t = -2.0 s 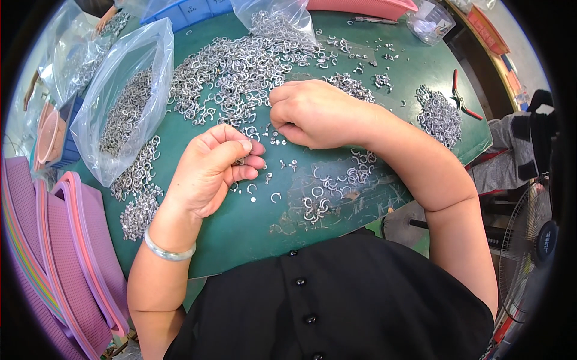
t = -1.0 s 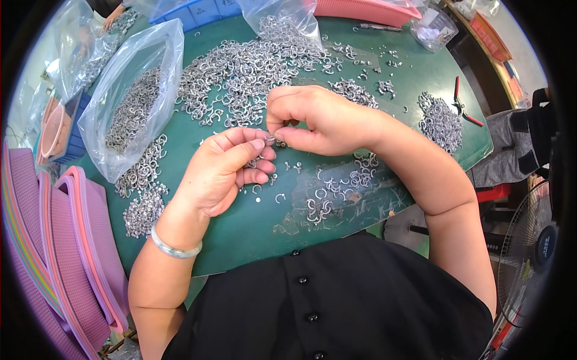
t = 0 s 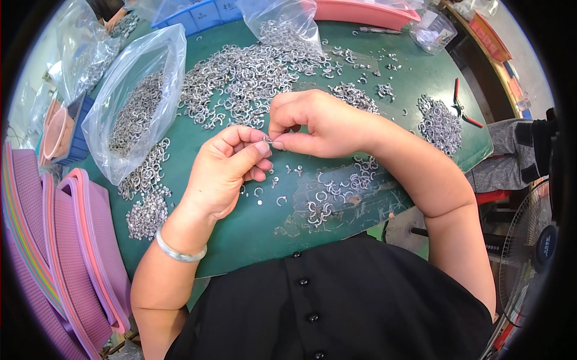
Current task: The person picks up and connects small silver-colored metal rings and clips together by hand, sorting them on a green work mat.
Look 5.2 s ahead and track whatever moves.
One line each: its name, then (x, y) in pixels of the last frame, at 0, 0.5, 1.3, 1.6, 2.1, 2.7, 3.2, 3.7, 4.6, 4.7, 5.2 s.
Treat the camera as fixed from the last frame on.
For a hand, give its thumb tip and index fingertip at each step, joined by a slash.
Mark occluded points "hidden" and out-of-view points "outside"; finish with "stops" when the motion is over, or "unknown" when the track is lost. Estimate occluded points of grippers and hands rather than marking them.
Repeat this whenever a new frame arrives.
handful of small silver rings: (246, 156) (242, 151) (243, 152) (243, 152) (241, 151) (241, 150) (179, 129) (135, 114) hidden hidden hidden
right hand: (280, 145)/(282, 139) (280, 144)/(282, 138) (280, 145)/(280, 139) (279, 144)/(279, 139) (276, 143)/(275, 138) (277, 139)/(275, 135) (277, 140)/(274, 134) (306, 88)/(302, 85) (307, 114)/(309, 110) (303, 116)/(303, 111) (298, 116)/(296, 112)

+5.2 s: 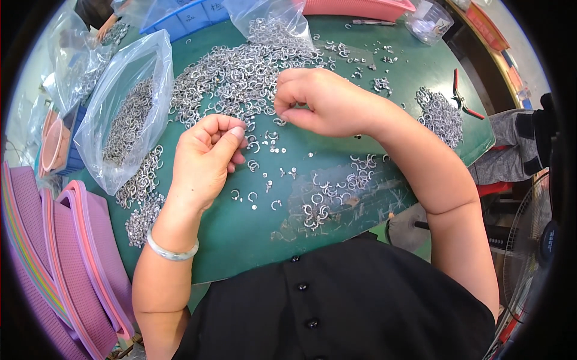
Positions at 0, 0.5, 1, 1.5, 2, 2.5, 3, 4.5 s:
silver ring with stud: hidden hidden hidden hidden (264, 142) (245, 142) (246, 140) (251, 131)
left hand: (239, 129)/(244, 128) (244, 136)/(249, 133) (245, 138)/(250, 137) (255, 145)/(256, 139) (260, 145)/(262, 141) (236, 136)/(243, 139) (247, 137)/(252, 137) (243, 131)/(247, 126)
right hand: (289, 116)/(287, 112) (283, 131)/(282, 128) (284, 138)/(285, 133) (279, 136)/(281, 131) (292, 112)/(285, 107) (295, 116)/(293, 112) (290, 116)/(288, 111) (268, 137)/(265, 124)

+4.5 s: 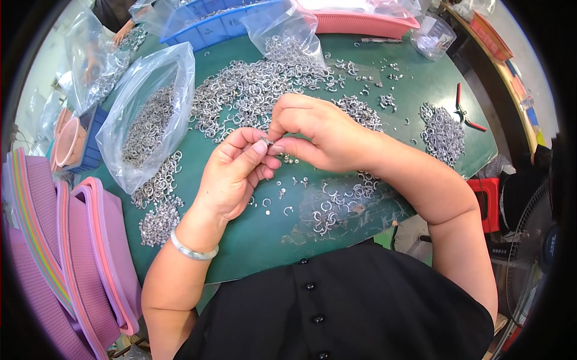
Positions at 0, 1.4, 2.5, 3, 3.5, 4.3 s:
left hand: (260, 142)/(264, 137) (263, 143)/(268, 138) (236, 139)/(242, 134) (226, 138)/(237, 129) (137, 122)/(141, 112) (150, 123)/(153, 109)
right hand: (283, 147)/(281, 136) (295, 146)/(293, 138) (297, 134)/(290, 129) (306, 137)/(306, 132) (313, 128)/(315, 124) (357, 116)/(356, 112)

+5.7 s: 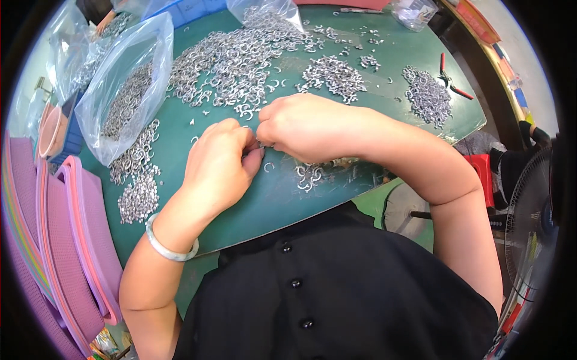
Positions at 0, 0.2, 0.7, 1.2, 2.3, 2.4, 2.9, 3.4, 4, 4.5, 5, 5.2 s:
left hand: (255, 152)/(249, 151) (255, 154)/(248, 152) (250, 150)/(245, 150) (281, 75)/(280, 73) (234, 163)/(242, 153) (237, 163)/(242, 155) (223, 142)/(225, 135) (219, 180)/(223, 169) (251, 166)/(265, 144) (242, 182)/(257, 165) (217, 208)/(226, 191) (198, 208)/(205, 193)
right hand: (280, 146)/(281, 141) (282, 145)/(279, 142) (338, 80)/(341, 79) (307, 125)/(310, 121) (278, 136)/(270, 133) (275, 143)/(267, 140) (287, 132)/(278, 125) (273, 144)/(261, 139) (279, 123)/(271, 121) (285, 117)/(282, 114) (265, 136)/(270, 132) (237, 165)/(241, 157)

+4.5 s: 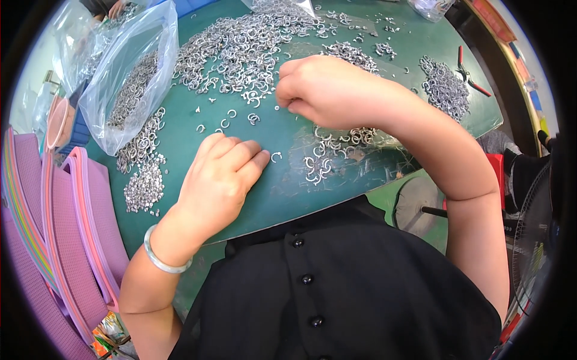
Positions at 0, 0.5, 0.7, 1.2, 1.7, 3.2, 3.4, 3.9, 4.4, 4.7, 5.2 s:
left hand: (249, 172)/(265, 155) (222, 198)/(231, 182) (203, 198)/(210, 183) (199, 200)/(207, 182) (175, 175)/(176, 164) (213, 143)/(214, 140) (197, 142)/(198, 136) (186, 134)/(189, 127) (200, 140)/(203, 131) stops
right hand: (296, 105)/(292, 102) (274, 125)/(279, 121) (244, 154)/(248, 146) (240, 125)/(235, 124) (246, 143)/(244, 137) (245, 106)/(238, 101) (246, 109)/(242, 104) (254, 104)/(253, 103) (241, 118)/(234, 115) (245, 119)/(243, 111) (310, 144)/(306, 138)

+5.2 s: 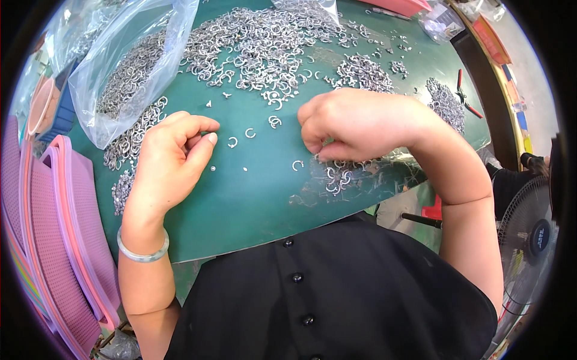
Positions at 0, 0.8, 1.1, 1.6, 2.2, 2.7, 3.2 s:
silver C-shaped ring: (298, 166) (293, 164) (254, 138) hidden hidden hidden hidden
left hand: (209, 138)/(213, 130) (244, 148)/(256, 145) (221, 120)/(263, 132) (227, 124)/(248, 119) (224, 127)/(236, 120) stops
right hand: (328, 152)/(324, 146) (304, 157)/(310, 152) (270, 135)/(277, 128) (250, 126)/(249, 118) (284, 122)/(279, 117) (288, 130)/(287, 125) (303, 144)/(301, 138)

